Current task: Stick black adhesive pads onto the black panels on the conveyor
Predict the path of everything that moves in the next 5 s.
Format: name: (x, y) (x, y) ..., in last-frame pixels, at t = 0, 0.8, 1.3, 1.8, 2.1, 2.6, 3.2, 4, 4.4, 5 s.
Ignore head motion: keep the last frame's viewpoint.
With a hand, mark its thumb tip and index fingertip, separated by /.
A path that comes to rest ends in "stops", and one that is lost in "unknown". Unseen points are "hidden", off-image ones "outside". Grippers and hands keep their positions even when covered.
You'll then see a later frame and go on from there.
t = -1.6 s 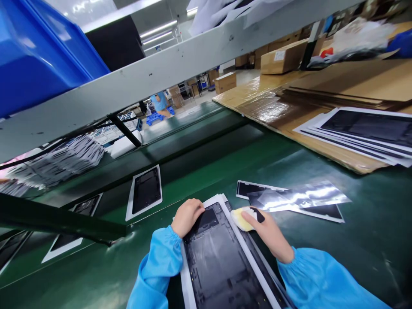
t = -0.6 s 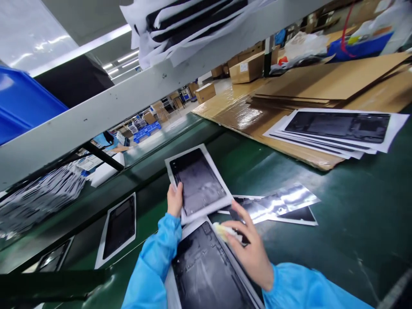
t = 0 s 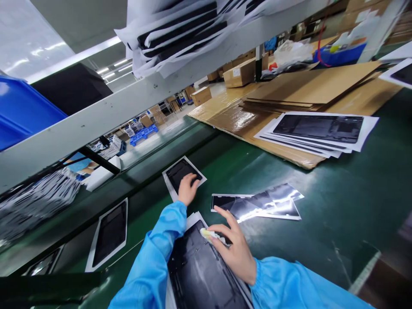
yellow and white wiping wad: (210, 235) hidden hidden (343, 239) (295, 229) (276, 224) (266, 232) (295, 236) (251, 235) (198, 234)
clear strip with black pads: hidden (275, 205) (272, 205) (274, 215) (255, 212) (245, 212) (245, 218) (239, 222) (230, 217) (230, 217)
black adhesive pad: hidden hidden hidden hidden hidden hidden (218, 203) (186, 242) stops
left hand: (196, 182)/(195, 177) (282, 246)/(276, 212) (255, 220)/(259, 198) (250, 227)/(260, 201) (250, 221)/(251, 201) (237, 217)/(239, 199) (228, 221)/(235, 208) (172, 242)/(173, 244) (175, 242)/(177, 246) (176, 244)/(179, 247)

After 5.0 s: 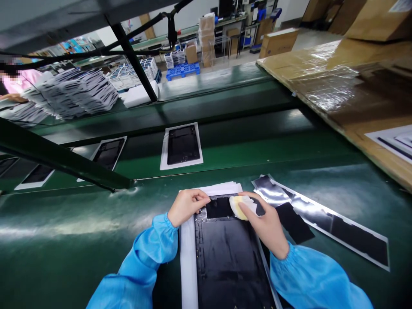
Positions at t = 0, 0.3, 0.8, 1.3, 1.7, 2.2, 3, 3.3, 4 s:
yellow and white wiping wad: (241, 207) (241, 207) (240, 207) (239, 209) (239, 209) (238, 208) (227, 204) (231, 209) (265, 207)
left hand: (209, 200)/(208, 203) (209, 199)/(208, 202) (209, 199)/(208, 203) (209, 204)/(208, 201) (209, 205)/(209, 202) (207, 212)/(212, 205) (208, 227)/(212, 211) (207, 225)/(212, 211) (232, 229)/(236, 215)
right hand: (241, 202)/(239, 196) (241, 202)/(239, 197) (240, 203)/(238, 199) (238, 205)/(235, 201) (238, 205)/(235, 201) (238, 205)/(235, 201) (227, 201)/(223, 197) (237, 205)/(232, 201) (268, 206)/(265, 198)

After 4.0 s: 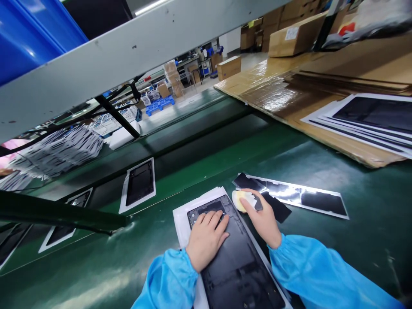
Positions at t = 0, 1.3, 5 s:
yellow and white wiping wad: (243, 200) (236, 221) (236, 227)
black panel on white sheet: (232, 256) (228, 245) (149, 178)
black adhesive pad: (276, 208) (276, 208) (221, 219)
left hand: (226, 231)/(226, 216) (205, 197)/(205, 196) (209, 217)/(211, 212)
right hand: (243, 198)/(243, 193) (238, 213)/(232, 216) (234, 228)/(231, 223)

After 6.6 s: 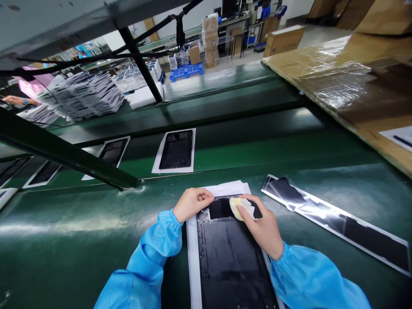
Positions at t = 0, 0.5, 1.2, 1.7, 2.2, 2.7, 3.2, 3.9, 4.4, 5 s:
left hand: (212, 200)/(213, 201) (212, 200)/(213, 202) (212, 200)/(213, 202) (212, 199)/(214, 201) (212, 200)/(213, 201) (212, 199)/(213, 202) (212, 199)/(214, 202) (211, 204)/(214, 200) (208, 204)/(206, 198) (203, 221)/(213, 217)

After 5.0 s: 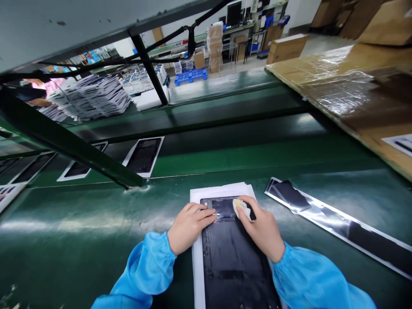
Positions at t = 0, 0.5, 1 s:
yellow and white wiping wad: (241, 209) (243, 203) (262, 203)
left hand: (208, 220)/(217, 218) (208, 220)/(217, 217) (221, 203)/(223, 192)
right hand: (240, 206)/(236, 199) (243, 202)/(238, 198) (264, 200)/(262, 194)

